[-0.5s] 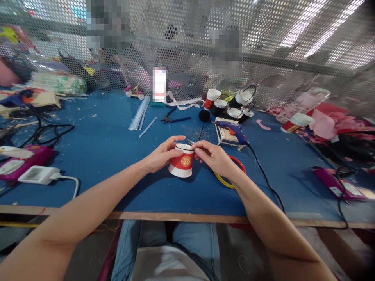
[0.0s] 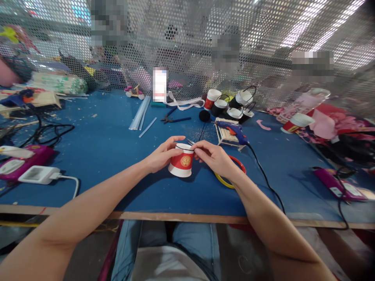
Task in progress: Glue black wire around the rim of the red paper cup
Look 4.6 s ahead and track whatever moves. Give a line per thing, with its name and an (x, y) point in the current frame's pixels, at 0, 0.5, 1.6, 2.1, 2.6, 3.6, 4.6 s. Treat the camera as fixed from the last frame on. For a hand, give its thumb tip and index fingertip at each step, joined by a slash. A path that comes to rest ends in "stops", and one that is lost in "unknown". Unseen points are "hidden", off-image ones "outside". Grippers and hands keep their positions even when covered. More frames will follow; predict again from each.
red paper cup: (182, 162) (182, 162) (183, 157) (183, 155) (183, 156) (188, 155) (187, 159)
left hand: (183, 151)/(186, 139) (183, 150)/(186, 139) (181, 144)/(180, 129) unknown

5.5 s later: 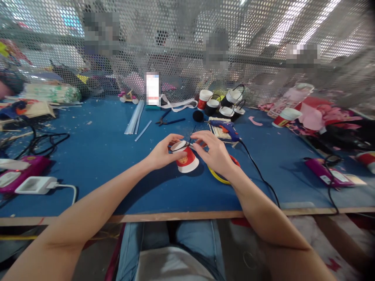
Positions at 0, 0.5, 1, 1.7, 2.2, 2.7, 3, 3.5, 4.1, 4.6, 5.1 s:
red paper cup: (186, 158) (185, 159) (186, 159) (181, 152) stops
black wire: (183, 148) (185, 148) (186, 149) (179, 143) stops
blue hot glue gun: (229, 129) (229, 126) (232, 120) (216, 143) (214, 148) (212, 148) (213, 147) (213, 149) (212, 148) (217, 144) (216, 145)
left hand: (187, 154)/(184, 140) (186, 155)/(183, 139) (187, 156)/(184, 140) (182, 149)/(177, 134) stops
right hand: (196, 145)/(190, 139) (231, 124)/(230, 119) (231, 131)/(237, 125) (203, 151)/(205, 154) (202, 155)/(207, 157) (202, 156)/(206, 157) (202, 155)/(209, 161) (202, 155)/(208, 160) (201, 157)/(206, 160) (204, 154)/(210, 162) (206, 153)/(209, 161)

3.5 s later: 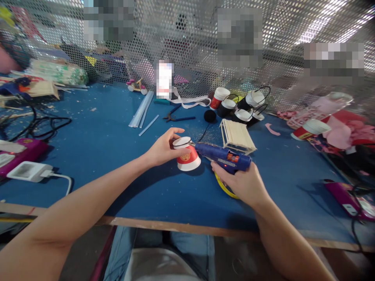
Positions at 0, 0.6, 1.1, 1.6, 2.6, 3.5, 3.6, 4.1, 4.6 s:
blue hot glue gun: (226, 158) (225, 157) (232, 154) (231, 154) (228, 156) stops

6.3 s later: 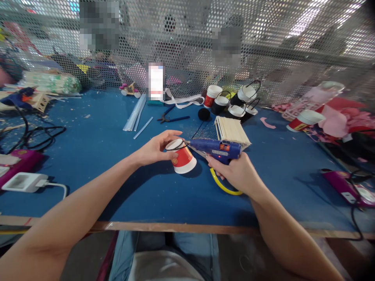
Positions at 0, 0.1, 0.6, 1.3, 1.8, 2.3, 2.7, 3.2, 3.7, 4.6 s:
red paper cup: (182, 158) (182, 158) (183, 157) (182, 157) (182, 157) (183, 159) (184, 161) (185, 163) (187, 164) (190, 166)
black wire: (180, 148) (180, 147) (180, 146) (181, 148) (182, 148) (183, 149) (183, 149) (184, 150) (185, 151) (187, 153)
blue hot glue gun: (219, 149) (218, 150) (216, 156) (218, 148) (241, 122) (239, 132) stops
left hand: (178, 156)/(183, 135) (179, 156)/(183, 135) (179, 155)/(182, 133) (178, 156)/(183, 134) (178, 156)/(182, 135) (179, 158)/(184, 137) (180, 160)/(186, 139) (182, 161)/(187, 141) (182, 162)/(188, 141) (184, 164)/(190, 142)
right hand: (208, 159)/(213, 165) (208, 159)/(213, 165) (207, 165)/(210, 173) (207, 158)/(213, 165) (233, 127)/(235, 130) (212, 133)/(211, 142) (191, 136)/(191, 141) (198, 137)/(197, 142) (195, 140)/(196, 144) (191, 142)/(194, 149)

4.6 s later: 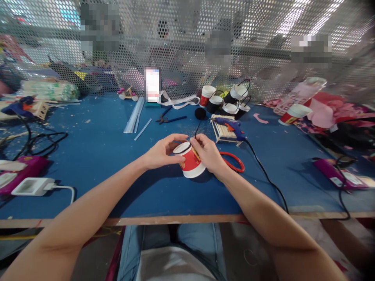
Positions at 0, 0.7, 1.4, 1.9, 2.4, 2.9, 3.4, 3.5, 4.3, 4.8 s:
blue hot glue gun: (233, 126) (233, 126) (233, 126) (233, 126) (233, 126) (233, 126) (233, 126) (233, 126) (232, 125) (251, 110)
left hand: (185, 159)/(189, 139) (187, 159)/(188, 141) (190, 160)/(188, 141) (188, 159)/(188, 141) (187, 162)/(194, 146) (185, 165)/(194, 147) (187, 167)/(193, 149) (187, 167)/(192, 150) (184, 159)/(187, 145) (183, 160)/(186, 144)
right hand: (190, 139)/(193, 146) (192, 138)/(195, 145) (193, 142)/(195, 146) (194, 141)/(194, 145) (192, 140)/(195, 147) (191, 139)/(193, 144) (189, 136)/(187, 141) (191, 137)/(191, 144) (235, 134)/(239, 131) (241, 126)/(248, 119)

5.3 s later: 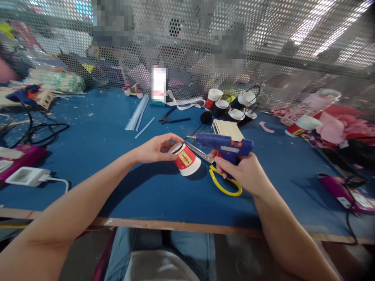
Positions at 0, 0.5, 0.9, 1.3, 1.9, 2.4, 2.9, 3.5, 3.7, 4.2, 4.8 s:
blue hot glue gun: (227, 146) (218, 153) (216, 156) (218, 156) (217, 157) (221, 153) (219, 152) (219, 157) (218, 158) (219, 150) (221, 153)
right hand: (214, 157)/(212, 156) (207, 162)/(216, 171) (207, 165)/(213, 170) (211, 165)/(211, 167) (209, 165)/(212, 170) (211, 163)/(215, 169) (212, 162)/(217, 168) (209, 167)/(214, 173) (209, 170)/(210, 170) (212, 160)/(215, 167) (213, 162)/(217, 168)

